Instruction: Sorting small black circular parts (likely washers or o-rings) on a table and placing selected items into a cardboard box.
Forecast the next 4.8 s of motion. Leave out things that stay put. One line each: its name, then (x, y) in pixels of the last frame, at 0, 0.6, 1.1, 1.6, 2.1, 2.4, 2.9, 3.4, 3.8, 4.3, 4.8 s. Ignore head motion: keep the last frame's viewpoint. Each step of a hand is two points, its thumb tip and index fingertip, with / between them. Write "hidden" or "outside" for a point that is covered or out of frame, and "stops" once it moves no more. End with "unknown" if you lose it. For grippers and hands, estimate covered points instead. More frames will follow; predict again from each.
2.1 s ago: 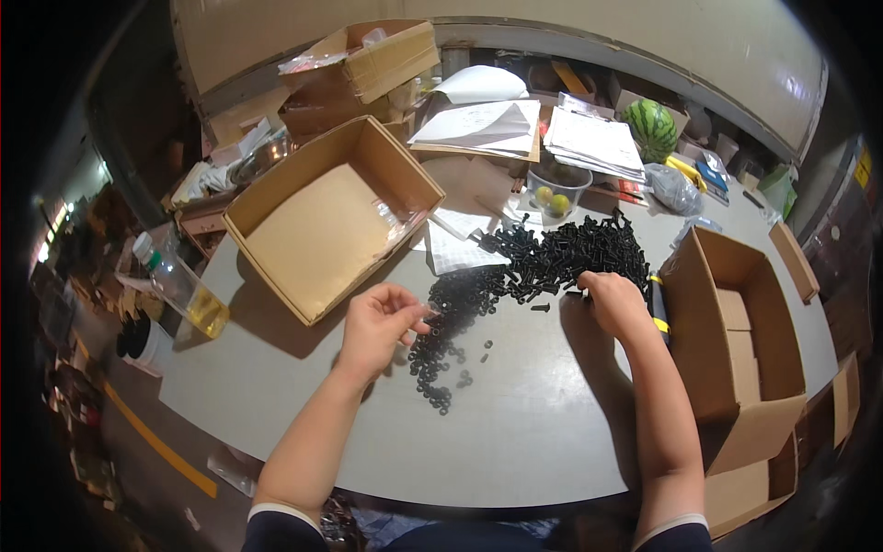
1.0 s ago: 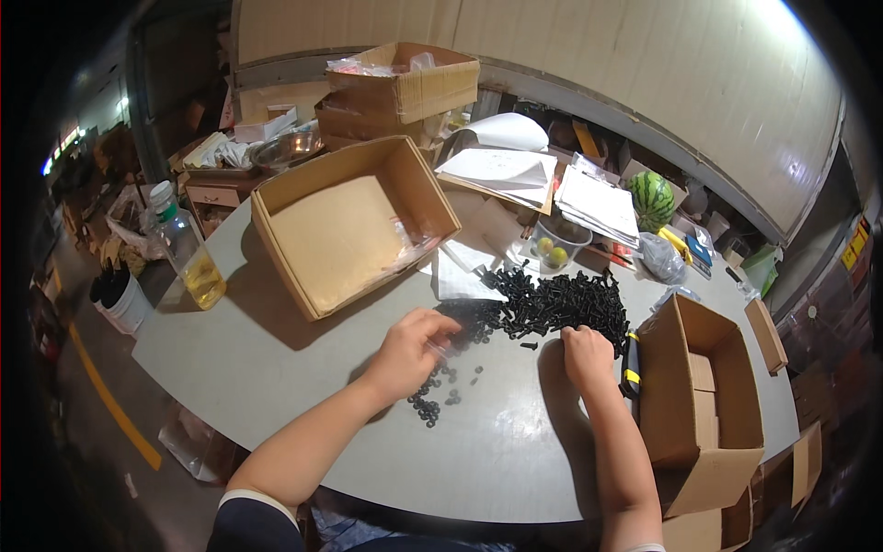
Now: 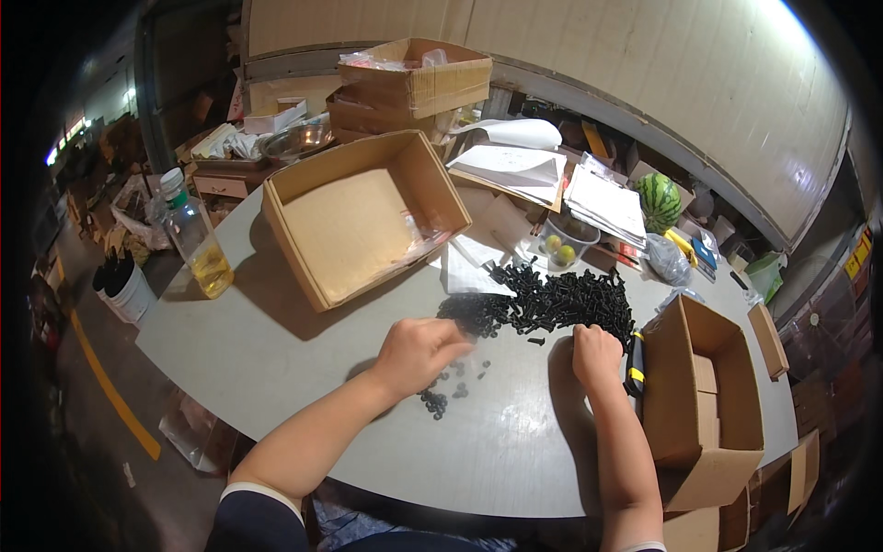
small clear zip bag: (462, 363) (467, 376) (490, 381) (465, 363) hidden hidden hidden (443, 376) (401, 378) hidden hidden
bunch of black screws: hidden (526, 347) (494, 368) hidden hidden hidden hidden hidden hidden hidden hidden
left hand: (464, 347)/(458, 344) (477, 359)/(471, 360) (502, 401)/(507, 387) (477, 351)/(453, 354) (489, 386)/(465, 377) (489, 401)/(467, 376) (478, 415)/(463, 381) (452, 347)/(454, 349) (380, 349)/(384, 354) (204, 434)/(202, 432) (347, 292)/(365, 278)
right hand: (584, 342)/(582, 340) (522, 360)/(516, 346) (491, 378)/(491, 359) (494, 382)/(482, 369) (499, 380)/(496, 371) (496, 384)/(493, 375) (462, 413)/(462, 386) (466, 363)/(475, 353) (466, 387)/(466, 373) (538, 340)/(531, 324) (539, 346)/(538, 344)

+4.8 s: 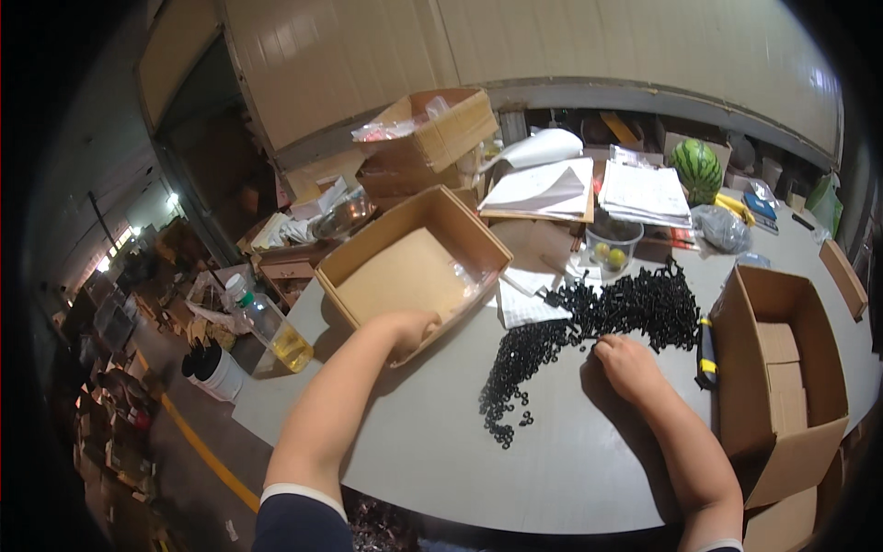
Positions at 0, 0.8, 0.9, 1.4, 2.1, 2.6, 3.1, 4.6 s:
left hand: (418, 345)/(434, 329) (428, 276)/(408, 297) (428, 278)/(420, 291) (512, 341)/(513, 328) (528, 341)/(522, 337) (549, 378)/(547, 376) (554, 395)/(542, 382) (532, 383)/(522, 337)
right hand: (605, 358)/(605, 356) (608, 353)/(607, 354) (603, 353)/(603, 354) (616, 352)/(616, 352) (627, 354)/(626, 353) (571, 377)/(557, 359) (570, 376)/(559, 365) (564, 411)/(551, 400)

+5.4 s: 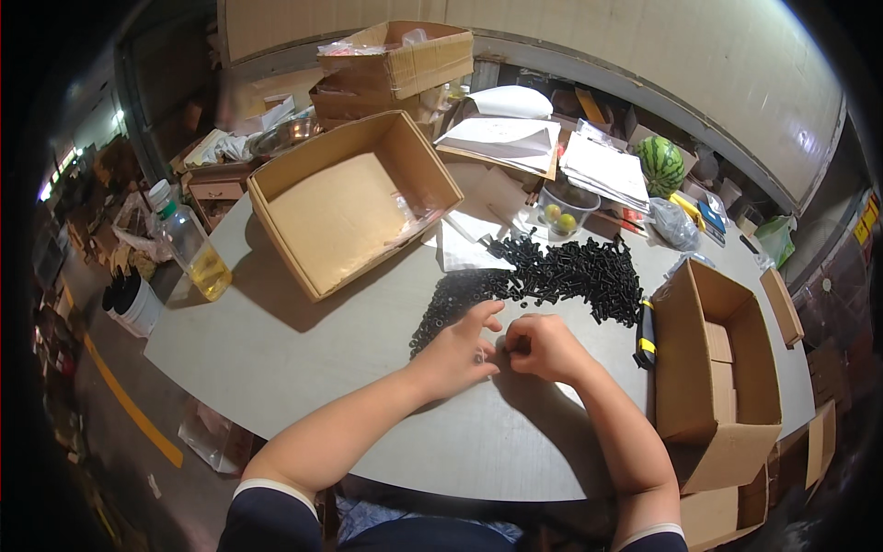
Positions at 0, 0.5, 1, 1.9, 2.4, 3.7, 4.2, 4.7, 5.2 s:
small clear zip bag: (481, 355) (477, 352) (477, 352) (480, 352) (500, 329) (497, 347) (458, 409) (410, 471) hidden
left hand: (494, 370)/(499, 306) (490, 365)/(490, 296) (489, 365)/(493, 299) (476, 360)/(490, 291) (482, 339)/(484, 318) (495, 336)/(493, 335) (452, 394)/(450, 391) (396, 467)/(394, 463) (393, 452)/(395, 453)
right hand: (517, 358)/(512, 346) (505, 350)/(503, 344) (525, 341)/(518, 330) (488, 353)/(489, 348) (514, 322)/(512, 316) (503, 344)/(508, 332) (466, 401)/(472, 398) (423, 460)/(431, 457) (418, 460)/(416, 453)

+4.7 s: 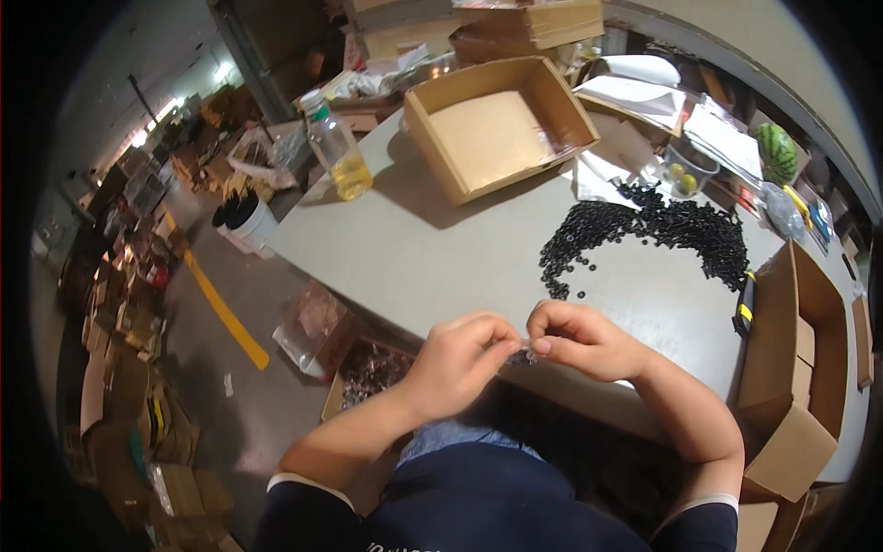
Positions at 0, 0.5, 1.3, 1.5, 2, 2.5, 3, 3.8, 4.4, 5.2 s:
small clear zip bag: hidden hidden hidden hidden hidden hidden (543, 142) (548, 246) (568, 258) (573, 264)
left hand: (512, 345)/(510, 342) (509, 337)/(509, 340) (483, 185)/(490, 174) (541, 152)/(555, 143) (544, 145)/(545, 140) (528, 138)/(531, 139) (535, 143)/(533, 142) (559, 231)/(548, 230) (584, 278)/(574, 271) (580, 239)/(564, 235)
right hand: (537, 347)/(543, 348) (532, 345)/(531, 341) (644, 224)/(522, 266) unknown

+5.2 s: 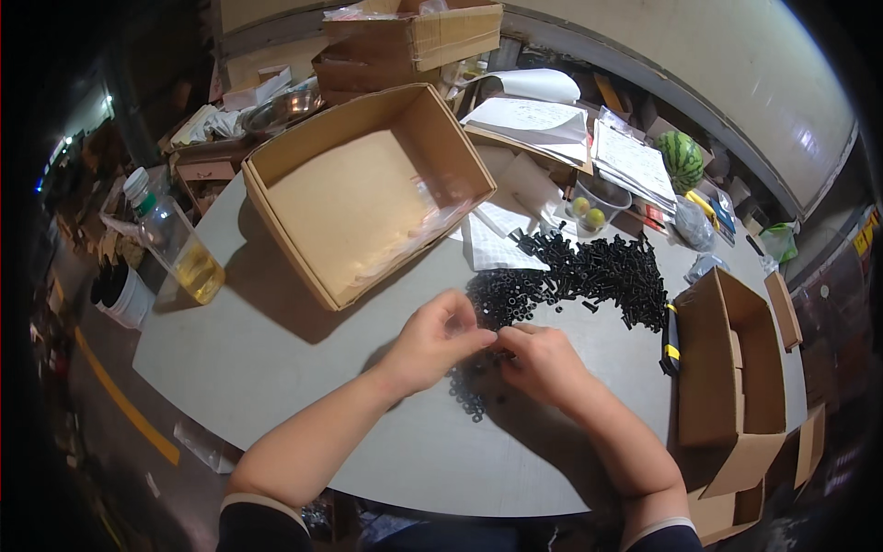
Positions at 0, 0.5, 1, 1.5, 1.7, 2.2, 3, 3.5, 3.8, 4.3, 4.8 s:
small clear zip bag: (483, 357) (497, 371) (495, 358) (487, 363) (421, 378) hidden hidden hidden hidden hidden hidden
small clear zip bag: hidden hidden hidden hidden hidden hidden hidden (411, 197) (412, 206) (410, 205) (427, 212)
left hand: (491, 335)/(469, 330) (498, 381)/(492, 361) (496, 348)/(494, 334) (484, 343)/(482, 340) (407, 371)/(410, 374) (285, 410)/(277, 394) (398, 206)/(401, 195) (394, 197)/(390, 194) (396, 194)/(392, 186) (390, 213)/(393, 211) (431, 251)/(434, 239)
right hand: (509, 366)/(503, 351) (499, 363)/(500, 346) (509, 354)/(512, 342) (499, 353)/(500, 342) (537, 324)/(537, 317) (605, 306)/(603, 298) (608, 305)/(601, 304) (609, 307)/(601, 306) (597, 305)/(593, 300) (605, 301)/(601, 296) (631, 308)/(623, 297)

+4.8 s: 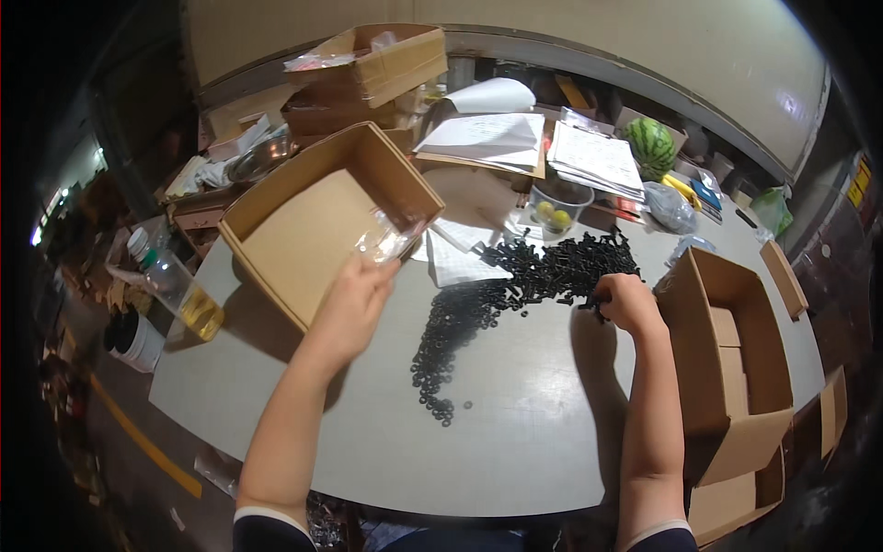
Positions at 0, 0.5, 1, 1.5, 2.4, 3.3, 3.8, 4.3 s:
small clear zip bag: (379, 243) (437, 362) (453, 381) (452, 369) (451, 368) (468, 364) (442, 382) hidden
bunch of black screws: (599, 299) (558, 320) (493, 350) hidden hidden hidden hidden hidden
left hand: (386, 278)/(391, 266) (438, 346)/(444, 340) (460, 363)/(453, 363) (481, 375)/(470, 378) (482, 381)/(463, 368) (467, 358)/(468, 342) (428, 368)/(435, 368) (244, 463)/(240, 458)
right hand: (608, 306)/(599, 296) (599, 313)/(600, 309) (501, 355)/(497, 346) (498, 319)/(490, 303) (539, 335)/(529, 327) (480, 362)/(480, 351) (487, 361)/(493, 361) (569, 304)/(563, 297)

